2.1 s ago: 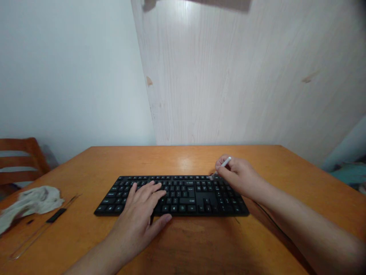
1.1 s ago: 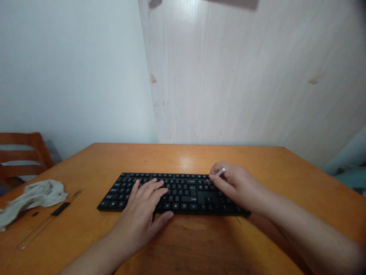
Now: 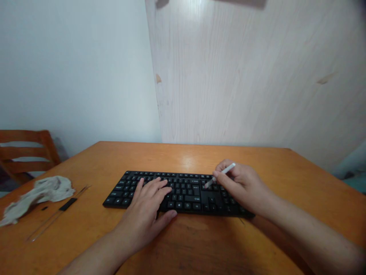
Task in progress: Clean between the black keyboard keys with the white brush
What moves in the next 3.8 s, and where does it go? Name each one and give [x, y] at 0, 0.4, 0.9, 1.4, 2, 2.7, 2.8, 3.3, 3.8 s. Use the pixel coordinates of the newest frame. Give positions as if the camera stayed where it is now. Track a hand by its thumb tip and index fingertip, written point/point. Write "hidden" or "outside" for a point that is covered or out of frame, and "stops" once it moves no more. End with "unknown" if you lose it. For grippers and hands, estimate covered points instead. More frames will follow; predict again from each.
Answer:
small white brush: [220, 175] [213, 181] [207, 190] [207, 205] [219, 172] stops
left hand: [171, 211]/[172, 191] [171, 211]/[172, 191] [181, 224]/[182, 198] [182, 227]/[183, 231] [174, 209]/[169, 221] [176, 212]/[169, 223] stops
right hand: [215, 174]/[215, 181] [210, 182]/[208, 185] [204, 186]/[205, 192] [196, 211]/[198, 220] [214, 168]/[217, 174] [217, 172]/[219, 176] [220, 172]/[222, 176] [214, 170]/[216, 174] [217, 171]/[218, 176]

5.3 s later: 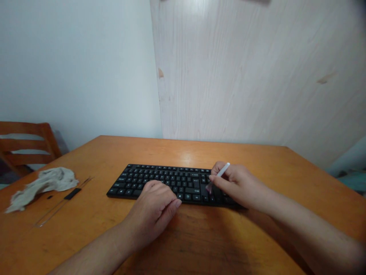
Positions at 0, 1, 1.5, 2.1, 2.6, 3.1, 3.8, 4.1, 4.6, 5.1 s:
small white brush: [218, 176] [215, 181] [225, 180] [232, 161] [227, 169] [227, 181] [233, 161] [231, 164] [230, 176] [236, 175]
right hand: [212, 179]/[213, 185] [209, 185]/[211, 191] [220, 181]/[222, 188] [228, 164]/[229, 168] [225, 174]/[222, 176] [228, 188]/[227, 194] [230, 165]/[231, 168] [229, 167]/[229, 171] [232, 181]/[234, 186] [234, 178]/[235, 182]

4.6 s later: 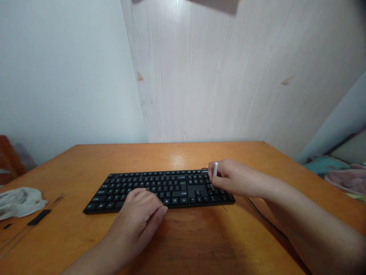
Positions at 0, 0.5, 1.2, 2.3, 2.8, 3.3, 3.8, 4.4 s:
small white brush: [214, 175] [219, 174] [218, 168] [222, 161] [224, 175] [230, 178] [233, 147] [222, 170]
right hand: [216, 180]/[218, 184] [217, 177]/[218, 181] [219, 172]/[219, 177] [223, 166]/[221, 169] [225, 181]/[230, 187] [229, 185]/[233, 192] [226, 147]/[230, 151] [219, 157]/[225, 171]

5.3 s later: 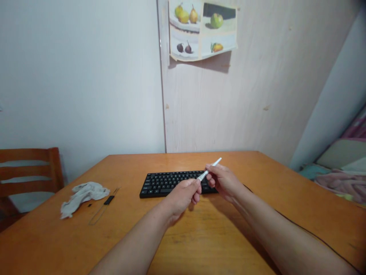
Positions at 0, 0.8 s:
left hand: [199, 180]/[200, 192] [203, 187]/[204, 190]

